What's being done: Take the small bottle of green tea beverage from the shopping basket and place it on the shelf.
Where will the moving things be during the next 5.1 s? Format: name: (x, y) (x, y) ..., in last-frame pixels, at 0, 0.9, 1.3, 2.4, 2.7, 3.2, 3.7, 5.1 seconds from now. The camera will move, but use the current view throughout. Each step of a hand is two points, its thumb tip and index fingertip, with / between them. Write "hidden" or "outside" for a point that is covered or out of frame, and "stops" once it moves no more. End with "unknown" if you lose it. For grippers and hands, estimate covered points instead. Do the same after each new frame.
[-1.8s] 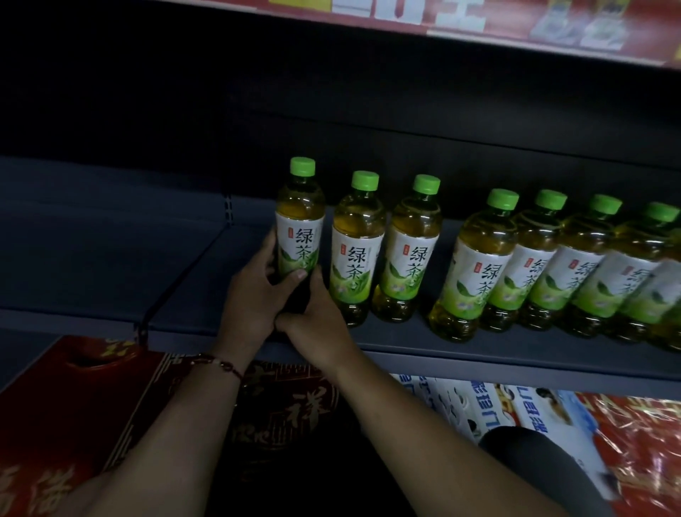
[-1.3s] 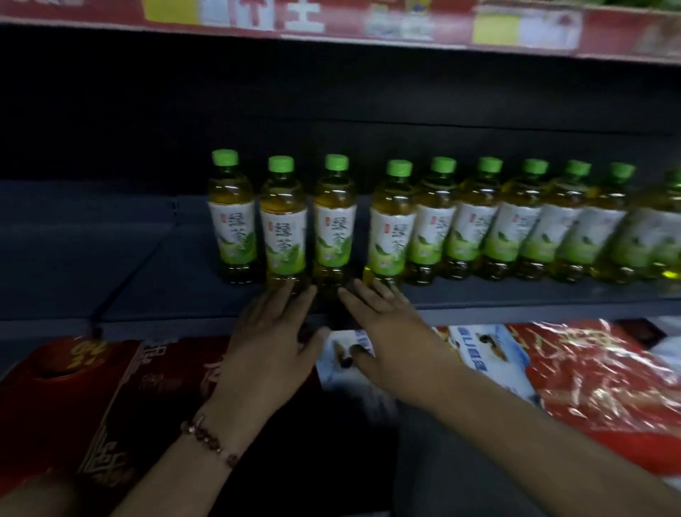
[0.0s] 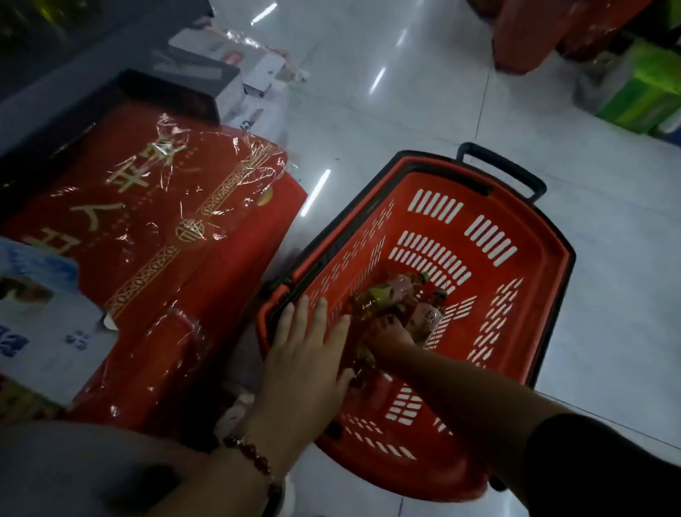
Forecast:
small green tea bottle: (367, 352) (417, 309) (320, 378) outside outside outside outside outside
left hand: (360, 353)/(349, 293) (388, 376)/(355, 310) (211, 429)/(124, 328) unknown
right hand: (371, 350)/(361, 317) (440, 293)/(398, 300) (593, 429)/(364, 304) outside outside outside outside (391, 313)/(433, 319)

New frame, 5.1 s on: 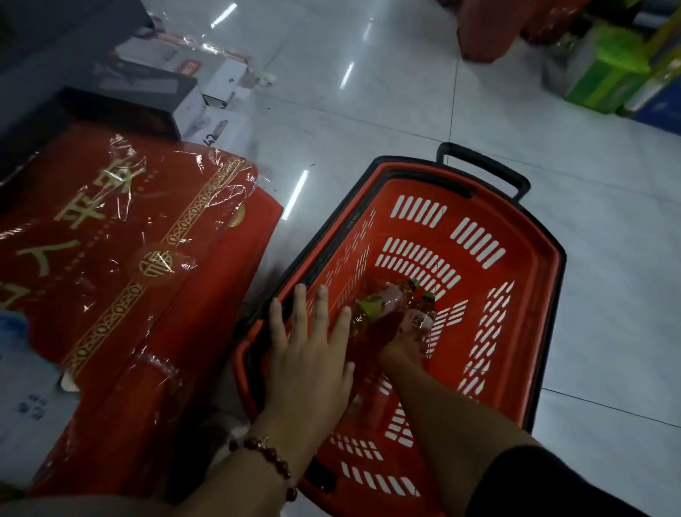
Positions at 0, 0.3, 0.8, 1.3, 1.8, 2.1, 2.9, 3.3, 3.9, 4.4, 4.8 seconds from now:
small green tea bottle: (415, 324) (411, 329) (377, 333) (297, 334) outside hidden hidden hidden hidden hidden hidden
small green tea bottle: (380, 303) (380, 303) hidden hidden hidden hidden hidden hidden (380, 302) (375, 305) (379, 280)
left hand: (359, 348)/(348, 290) (357, 346)/(346, 289) (347, 345)/(337, 284) (298, 387)/(223, 280) unknown
right hand: (382, 326)/(426, 328) (372, 338)/(393, 324) (370, 330)/(362, 334) (294, 435)/(303, 360) unknown

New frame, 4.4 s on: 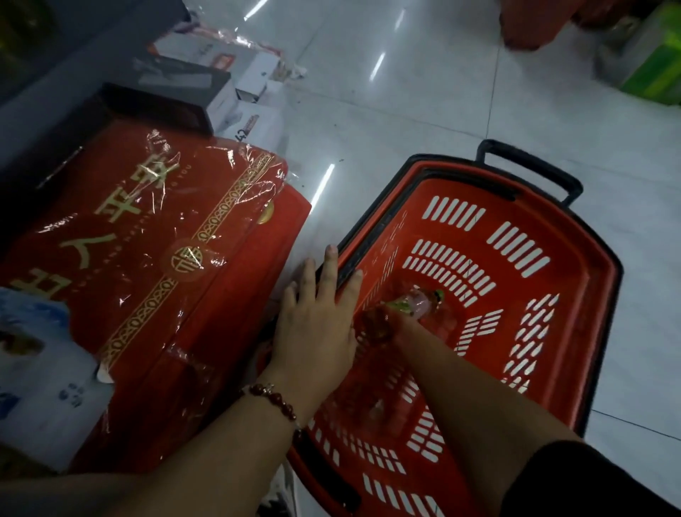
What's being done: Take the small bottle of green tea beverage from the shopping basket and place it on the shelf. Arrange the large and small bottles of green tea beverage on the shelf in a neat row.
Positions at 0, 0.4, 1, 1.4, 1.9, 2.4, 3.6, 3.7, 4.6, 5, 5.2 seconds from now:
small green tea bottle: (400, 310) (420, 303) hidden hidden hidden hidden hidden hidden hidden hidden hidden
left hand: (358, 321)/(360, 258) (346, 309)/(334, 259) unknown
right hand: (374, 307)/(370, 308) (387, 321)/(373, 318) outside unknown

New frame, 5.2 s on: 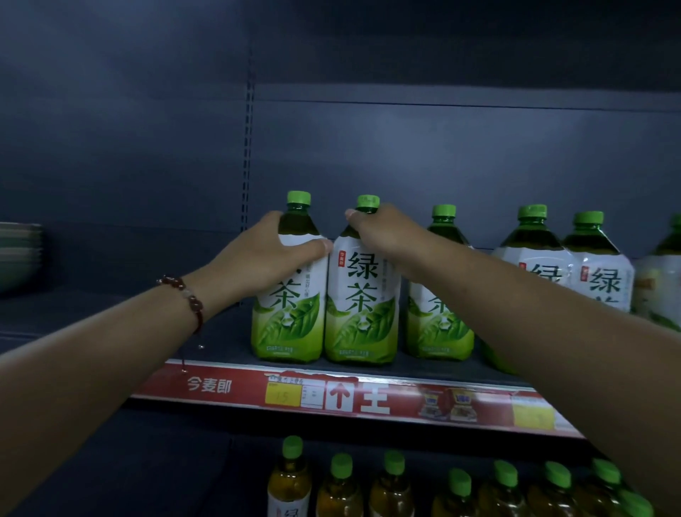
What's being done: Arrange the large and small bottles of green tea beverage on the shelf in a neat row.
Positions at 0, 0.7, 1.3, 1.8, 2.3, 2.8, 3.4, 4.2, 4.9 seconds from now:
large green tea bottle: (530, 293) (530, 293) (530, 293) (530, 293) (530, 293) (530, 293) (532, 302) (512, 302) (512, 302)
large green tea bottle: (596, 280) (596, 280) (596, 280) (596, 280) (596, 280) (596, 280) (596, 280) (596, 280) (595, 306)
left hand: (334, 238)/(311, 229) (404, 249)/(390, 202) (398, 252)/(381, 210) (396, 257)/(379, 215) (397, 254)/(375, 220) (466, 244)/(449, 197) (480, 256)/(460, 210) (488, 257)/(457, 211) (558, 277)/(536, 214)
right hand: (345, 204)/(355, 223) (410, 238)/(434, 220) (396, 228)/(425, 207) (396, 228)/(426, 203) (399, 226)/(429, 200) (492, 202)/(531, 161) (499, 231)/(514, 239) (542, 193)/(575, 172) (561, 245)/(568, 246)

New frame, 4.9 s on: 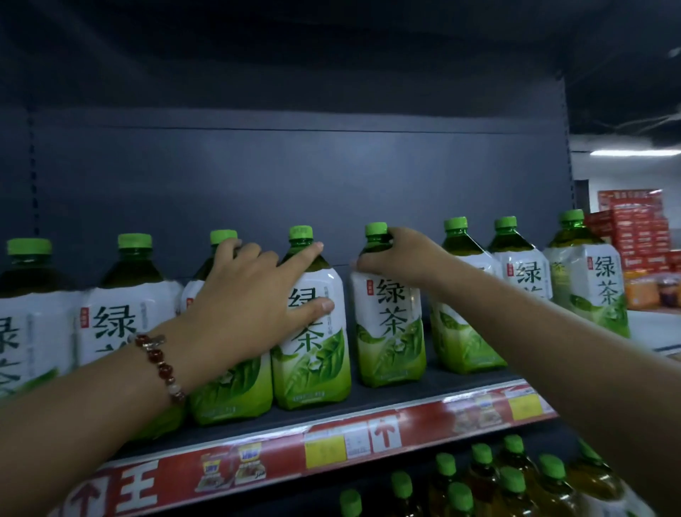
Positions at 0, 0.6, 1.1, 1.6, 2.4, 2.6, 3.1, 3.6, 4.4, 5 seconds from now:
large green tea bottle: (468, 306) (468, 306) (468, 306) (468, 306) (467, 306) (455, 308) stops
large green tea bottle: (519, 279) (519, 279) (519, 279) (519, 279) (519, 279) (519, 279) (519, 279) (519, 279) (524, 295) (516, 301)
left hand: (332, 296)/(321, 233) (334, 294)/(321, 233) (341, 294)/(319, 236) (409, 280)/(393, 224) (405, 284)/(389, 231) (404, 283)/(389, 230) (401, 282)/(391, 229) (403, 284)/(389, 229) (484, 278)/(463, 228) (484, 285)/(457, 229)
right hand: (353, 259)/(364, 258) (347, 257)/(360, 255) (340, 259)/(366, 252) (427, 216)/(458, 194) (426, 252)/(439, 258) (411, 248)/(425, 256) (404, 242)/(429, 241) (408, 244)/(431, 246) (483, 255)/(513, 236) (474, 255)/(486, 246)

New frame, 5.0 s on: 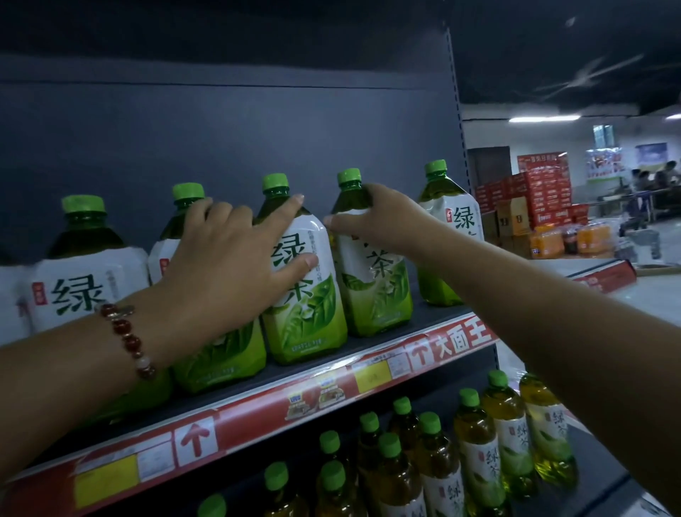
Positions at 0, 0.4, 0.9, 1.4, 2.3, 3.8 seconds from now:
large green tea bottle: (449, 235) (449, 235) (449, 235) (449, 235) (451, 238) (439, 275)
left hand: (314, 249)/(294, 187) (314, 248)/(295, 186) (320, 256)/(298, 184) (331, 277)/(299, 186) (384, 250)/(364, 183) outside/(280, 439)
right hand: (321, 217)/(345, 207) (322, 213)/(351, 196) (361, 260)/(383, 222) (361, 259)/(384, 223) (425, 255)/(463, 228) outside/(331, 423)

